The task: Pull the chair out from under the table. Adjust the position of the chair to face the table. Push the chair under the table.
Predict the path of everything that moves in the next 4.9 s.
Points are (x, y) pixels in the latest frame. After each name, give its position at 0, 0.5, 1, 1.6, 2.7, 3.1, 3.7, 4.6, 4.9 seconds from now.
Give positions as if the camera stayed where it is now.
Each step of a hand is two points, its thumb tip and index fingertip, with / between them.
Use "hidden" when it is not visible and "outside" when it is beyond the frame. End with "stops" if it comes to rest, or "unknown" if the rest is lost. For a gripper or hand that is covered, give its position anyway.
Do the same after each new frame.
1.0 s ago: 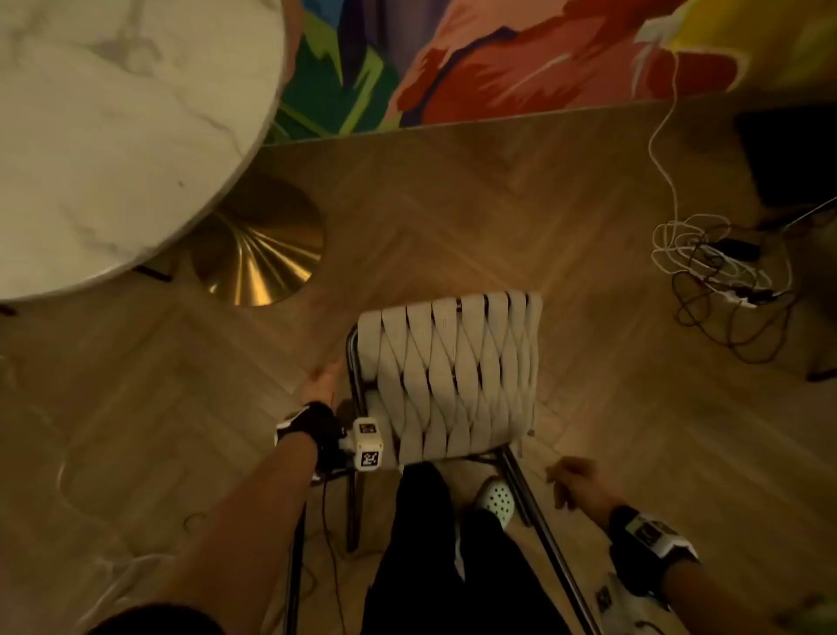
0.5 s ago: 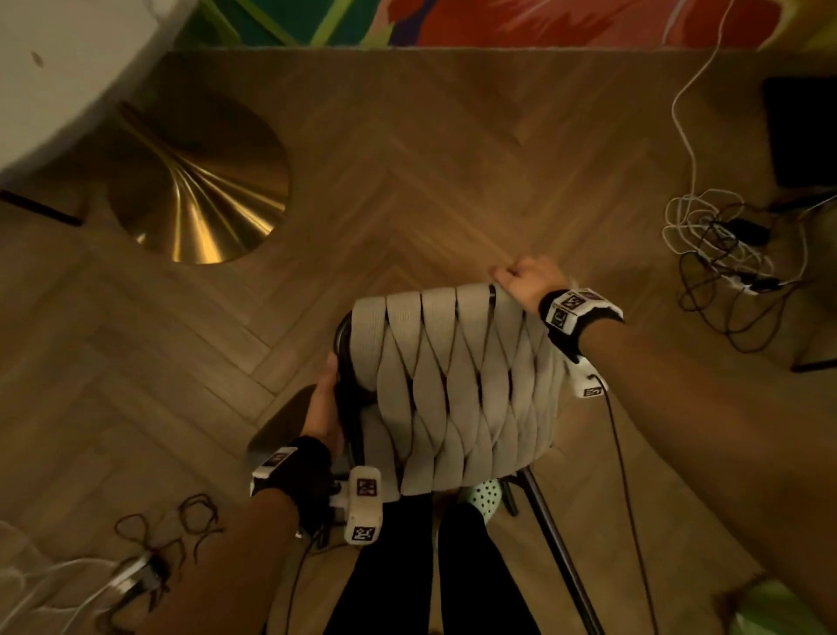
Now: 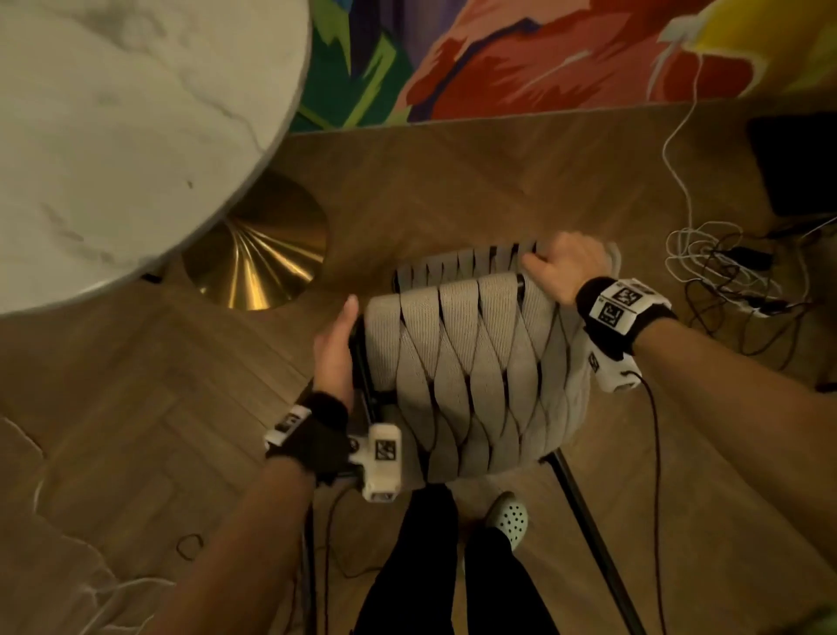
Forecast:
gray chair with woven backrest: (468, 373) (520, 257) (529, 401) (537, 418) (485, 185) (492, 100) (452, 56) (432, 72) (435, 72)
left hand: (359, 303)/(368, 319) (467, 428)/(440, 405) (454, 615)/(435, 583) (464, 583)/(467, 574) (423, 351)/(422, 361) (441, 257)/(446, 260) (452, 207)/(443, 191) (397, 200)/(397, 221) (402, 204)/(398, 222)
right hand: (523, 251)/(553, 281) (605, 366)/(620, 387) (600, 601)/(603, 597) (667, 529)/(651, 538) (627, 260)/(613, 272) (616, 146)/(605, 167) (606, 37)/(616, 56) (563, 22)/(569, 27) (572, 27)/(574, 20)

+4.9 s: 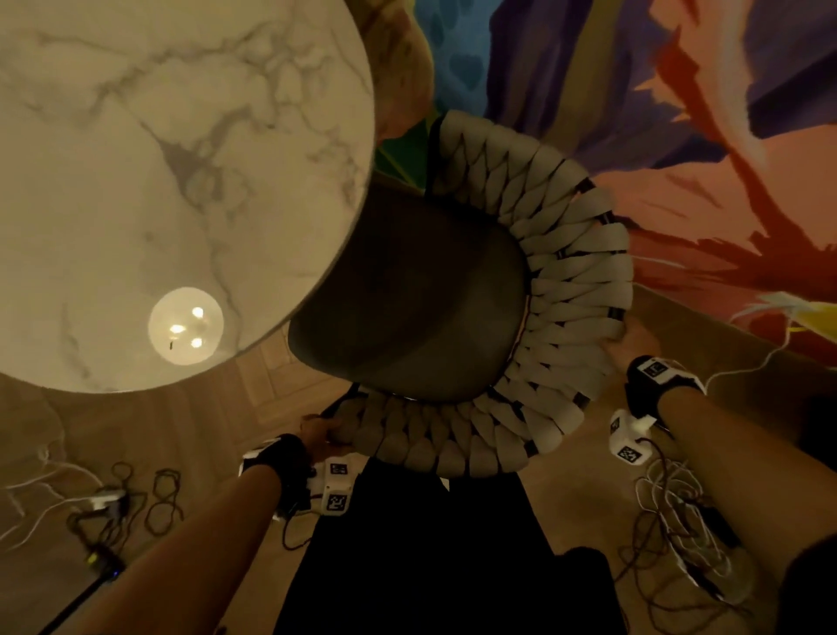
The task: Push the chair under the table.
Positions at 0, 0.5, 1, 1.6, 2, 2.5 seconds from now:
left hand: (343, 424)/(342, 422) (347, 405)/(336, 405) (352, 398)/(329, 382) (373, 440)/(390, 396) (358, 441)/(384, 403) (364, 435)/(385, 420)
right hand: (601, 338)/(616, 322) (604, 363)/(627, 350) (546, 398)/(556, 395) (607, 223)/(637, 206) (526, 157)/(556, 131) (522, 151)/(542, 135)

